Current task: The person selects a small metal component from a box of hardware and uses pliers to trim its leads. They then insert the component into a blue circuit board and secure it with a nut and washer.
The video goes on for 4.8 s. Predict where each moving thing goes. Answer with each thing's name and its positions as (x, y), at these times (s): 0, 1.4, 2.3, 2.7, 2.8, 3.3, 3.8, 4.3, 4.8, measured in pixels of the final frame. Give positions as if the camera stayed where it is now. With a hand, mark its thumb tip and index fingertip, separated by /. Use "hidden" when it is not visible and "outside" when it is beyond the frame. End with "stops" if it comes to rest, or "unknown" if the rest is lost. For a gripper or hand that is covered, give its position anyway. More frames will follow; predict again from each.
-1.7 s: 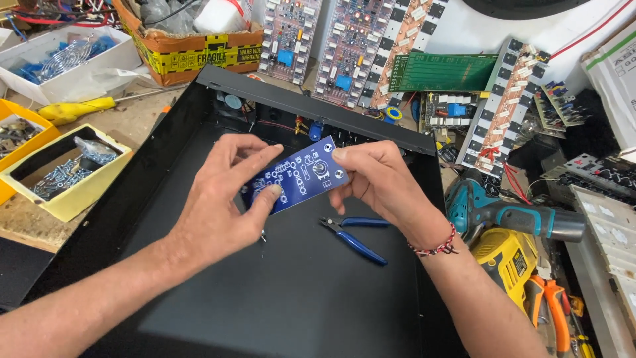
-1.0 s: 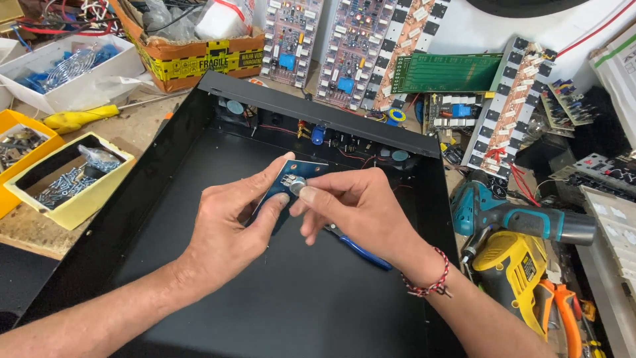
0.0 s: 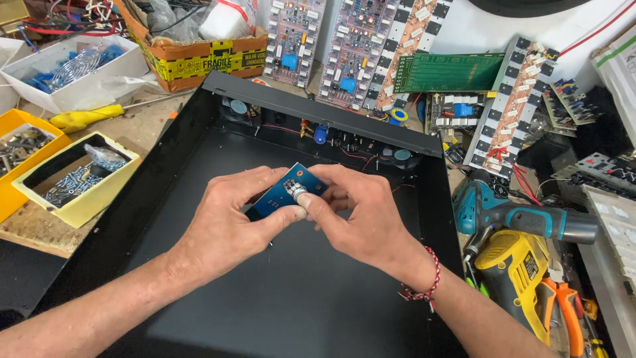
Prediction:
blue circuit board: (285, 195) (281, 212) (281, 217) (282, 218) (279, 212) (280, 213) (288, 219) (279, 216) (293, 215)
small metal potentiometer: (298, 193) (298, 209) (292, 212) (294, 212) (295, 207) (289, 210) stops
left hand: (304, 208)/(307, 184) (293, 220)/(304, 226) (287, 223)/(278, 229) (288, 221)/(285, 227) (288, 218)/(294, 223) (284, 218)/(275, 224) (283, 227)/(279, 230) (282, 220)/(273, 225) (279, 230)/(282, 225)
right hand: (302, 200)/(300, 178) (303, 207)/(297, 212) (301, 204)/(306, 220) (300, 205)/(301, 211) (304, 202)/(295, 207) (296, 209)/(294, 212) (303, 213)/(305, 219) (292, 213)/(292, 216) (297, 217)/(296, 217)

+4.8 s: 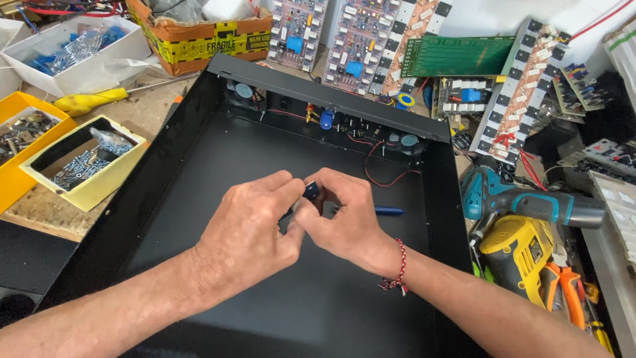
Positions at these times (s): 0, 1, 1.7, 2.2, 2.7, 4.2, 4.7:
blue circuit board: (301, 200) (292, 202) (295, 205) (292, 200) (301, 203) (282, 203) (282, 211)
small metal potentiometer: (295, 197) (296, 201) (299, 196) (301, 192) hidden (294, 167) (306, 177)
left hand: (287, 214)/(291, 209) (289, 206)/(282, 210) (294, 206)/(290, 207) (299, 195)/(294, 196) (300, 201)/(296, 205) (303, 178)/(302, 172) (304, 188)/(315, 171)
right hand: (305, 201)/(304, 201) (307, 199)/(297, 193) (313, 195)/(301, 198) (310, 189)/(301, 191) (323, 193)/(307, 196) (312, 187)/(313, 166) (313, 189)/(314, 168)

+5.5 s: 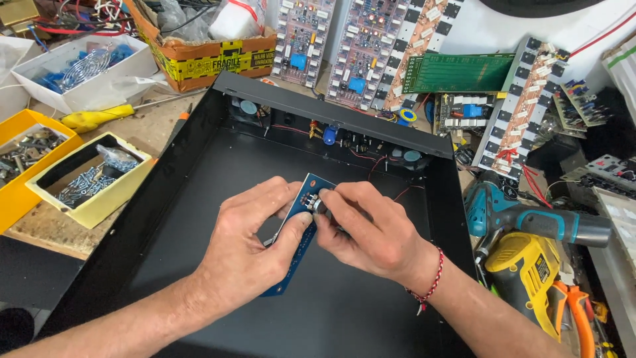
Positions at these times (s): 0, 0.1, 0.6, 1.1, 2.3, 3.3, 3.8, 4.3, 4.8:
blue circuit board: (296, 235) (297, 234) (289, 245) (301, 237) (299, 222) (306, 217) (301, 244) (315, 301) (315, 301)
small metal potentiometer: (314, 203) (314, 204) (309, 204) (318, 217) (316, 219) (313, 198) (311, 206) stops
left hand: (306, 211)/(318, 198) (305, 212)/(317, 197) (313, 211)/(312, 206) (319, 222)/(314, 213) (316, 229)/(311, 207) (309, 209)/(305, 158) (299, 203)/(306, 196) (306, 205)/(311, 193) (315, 209)/(314, 203)
right hand: (321, 213)/(326, 196) (320, 216)/(326, 196) (319, 215)/(319, 197) (345, 210)/(341, 170) (326, 226)/(331, 203) (329, 199)/(316, 198) (321, 205)/(317, 215) (336, 195)/(334, 217) (322, 207)/(321, 207)

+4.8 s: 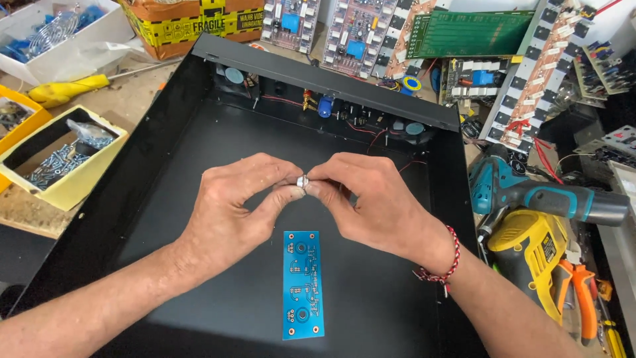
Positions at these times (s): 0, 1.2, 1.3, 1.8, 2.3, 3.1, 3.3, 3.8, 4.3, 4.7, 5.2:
left hand: (302, 187)/(301, 181) (292, 184)/(294, 180) (291, 182)/(293, 179) (294, 186)/(295, 182) (292, 185)/(294, 183) (287, 184)/(290, 178) (287, 184)/(292, 180) (287, 187)/(291, 182) (284, 188)/(290, 183) (284, 186)/(290, 179) (289, 194)/(294, 189)
right hand: (311, 185)/(310, 185) (333, 185)/(304, 187) (336, 185)/(309, 189) (334, 195)/(311, 195) (330, 199)/(303, 178) (336, 201)/(305, 192) (332, 202)/(301, 182) (330, 202)/(304, 172) (329, 198)/(308, 196) (329, 196)/(306, 191) (316, 202)/(296, 184)

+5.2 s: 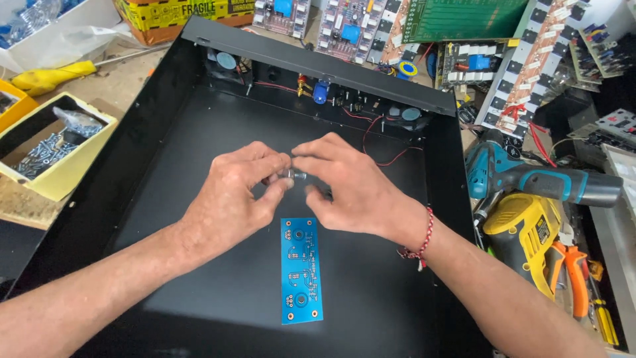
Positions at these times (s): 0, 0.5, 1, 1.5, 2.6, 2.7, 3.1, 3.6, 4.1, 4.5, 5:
small metal potentiometer: (292, 174) (291, 186) (276, 178) (244, 206) hidden hidden hidden hidden hidden hidden hidden
small metal potentiometer: hidden hidden (262, 207) (266, 210) (295, 167) (289, 166) stops
left hand: (286, 179)/(291, 173) (276, 186)/(285, 183) (260, 177)/(267, 182) (230, 191)/(229, 196) (301, 182)/(289, 163) (291, 173)/(287, 158) (285, 170)/(282, 160) (282, 171)/(279, 172) (282, 171)/(279, 168) (281, 171)/(279, 172) (279, 170)/(277, 174)
right hand: (313, 187)/(293, 168) (294, 189)/(299, 195) (313, 186)/(319, 198) (283, 200)/(278, 206) (295, 154)/(291, 154) (292, 155)/(290, 154) (297, 164)/(290, 175) (298, 164)/(300, 177) (298, 165)/(295, 168) (297, 168)/(293, 170) (296, 172)/(292, 171)

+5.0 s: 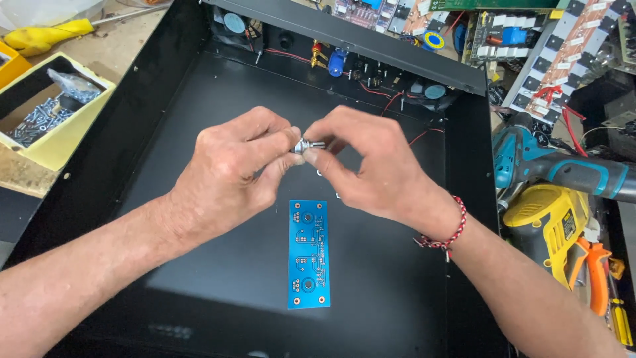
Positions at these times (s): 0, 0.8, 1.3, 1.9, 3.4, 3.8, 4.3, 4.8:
small metal potentiometer: (304, 146) (306, 149) (301, 150) (307, 151) (305, 144) (303, 149) (305, 152) (298, 173)
left hand: (293, 148)/(291, 152) (292, 151)/(292, 154) (294, 152)/(294, 153) (290, 151)/(294, 155) (305, 150)/(301, 153) (298, 157)/(299, 165) (299, 158)/(298, 166) (279, 172)/(275, 185)
right hand: (312, 150)/(308, 150) (310, 156)/(309, 137) (309, 151)/(309, 155) (315, 156)/(311, 144) (320, 135)/(328, 159) (319, 144)/(316, 135) (319, 158)/(317, 153) (335, 166)/(331, 170)

